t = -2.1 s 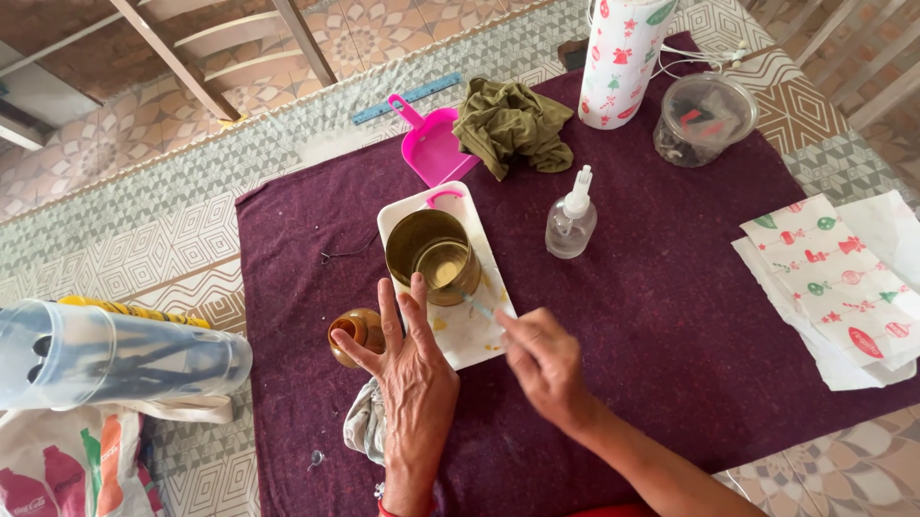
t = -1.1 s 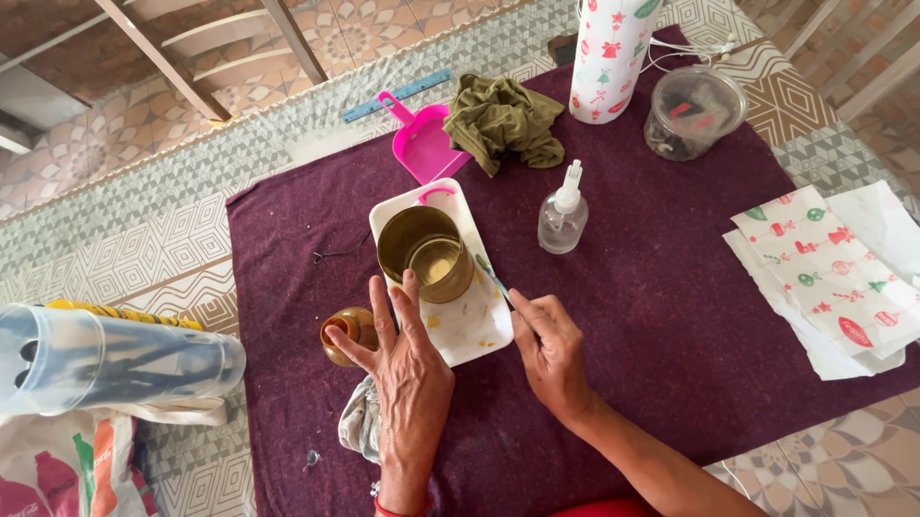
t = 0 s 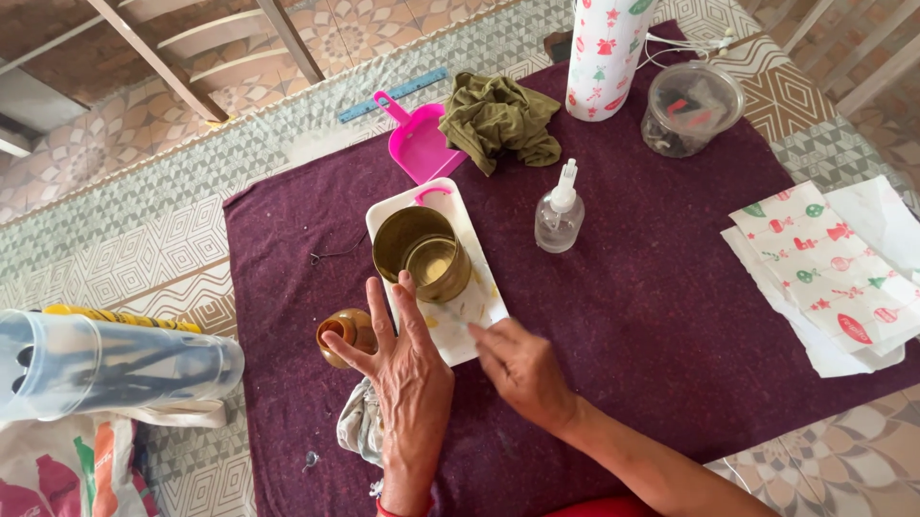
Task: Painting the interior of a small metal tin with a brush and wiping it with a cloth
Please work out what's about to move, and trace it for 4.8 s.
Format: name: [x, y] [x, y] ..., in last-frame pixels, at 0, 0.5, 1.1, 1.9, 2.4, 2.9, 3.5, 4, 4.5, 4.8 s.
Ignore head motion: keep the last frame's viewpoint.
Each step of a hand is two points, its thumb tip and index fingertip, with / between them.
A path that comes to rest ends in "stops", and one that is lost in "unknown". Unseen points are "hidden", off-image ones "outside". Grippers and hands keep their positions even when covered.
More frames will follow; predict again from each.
paintbrush with blue handle: [466, 325] [449, 337] [452, 335] [432, 324] [417, 338] [483, 336] [512, 267] [445, 348] [497, 300] [498, 307]
left hand: [409, 350]/[396, 288] [417, 349]/[398, 285] [417, 348]/[396, 282] [386, 336]/[356, 274] [388, 342]/[358, 278] [387, 344]/[352, 283] [386, 345]/[357, 278] [392, 351]/[364, 292] [398, 351]/[368, 284] [397, 353]/[367, 283]
right hand: [480, 345]/[468, 324] [470, 359]/[458, 334] [468, 357]/[454, 332] [451, 363]/[440, 337] [441, 374]/[429, 352] [492, 369]/[481, 336] [532, 298]/[522, 276] [470, 390]/[456, 358] [508, 325]/[496, 302] [506, 327]/[493, 303]

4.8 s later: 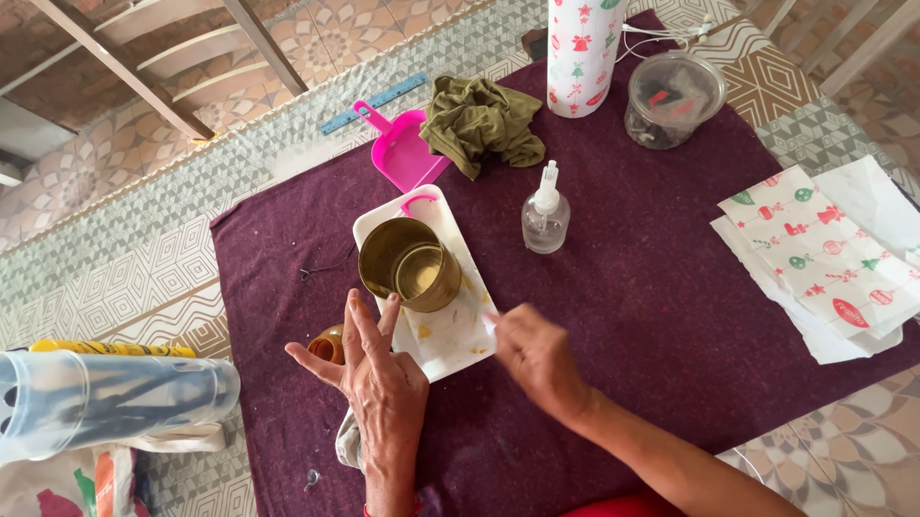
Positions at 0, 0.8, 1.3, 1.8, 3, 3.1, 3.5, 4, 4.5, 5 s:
paintbrush with blue handle: [487, 314] [481, 322] [476, 325] [492, 301] [509, 308] [506, 313] [456, 373] [506, 298] [499, 327] [505, 305]
brass-colored metal tin: [410, 264] [410, 264] [410, 264] [410, 264] [413, 268] [413, 275] [412, 286] stops
left hand: [388, 367]/[350, 301] [386, 367]/[349, 300] [387, 366]/[350, 301] [379, 356]/[356, 295] [390, 284]/[407, 234] [405, 289]/[416, 234] [358, 318]/[327, 269] [367, 364]/[358, 300] [368, 379]/[355, 303] [377, 364]/[367, 301]
right hand: [497, 334]/[482, 310] [489, 339]/[474, 318] [485, 347]/[472, 327] [514, 319]/[501, 299] [543, 321]/[523, 310] [540, 327]/[520, 315] [486, 397]/[472, 377] [529, 332]/[516, 310] [511, 357]/[495, 330] [545, 336]/[524, 316]

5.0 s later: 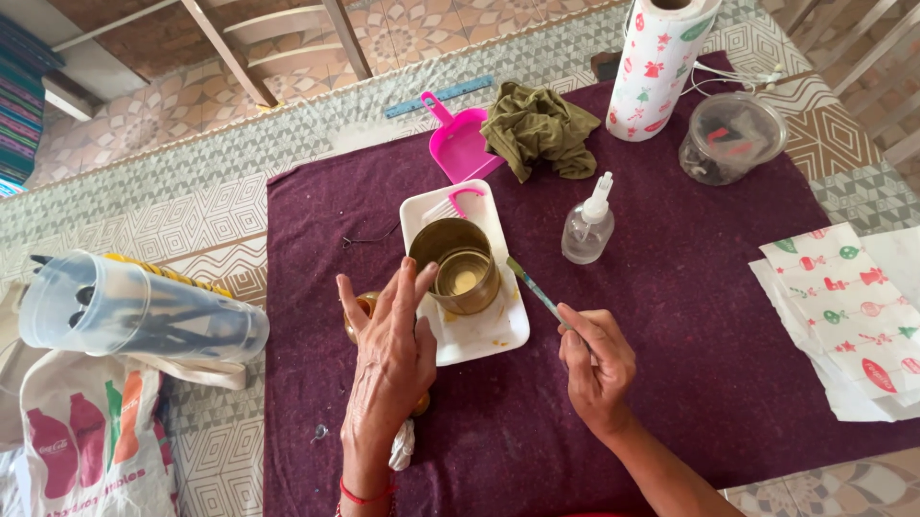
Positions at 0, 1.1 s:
paintbrush with blue handle: [542, 296] [537, 239]
left hand: [413, 327]/[418, 266] [389, 256]/[369, 219]
right hand: [575, 332]/[559, 310] [545, 264]/[541, 277]

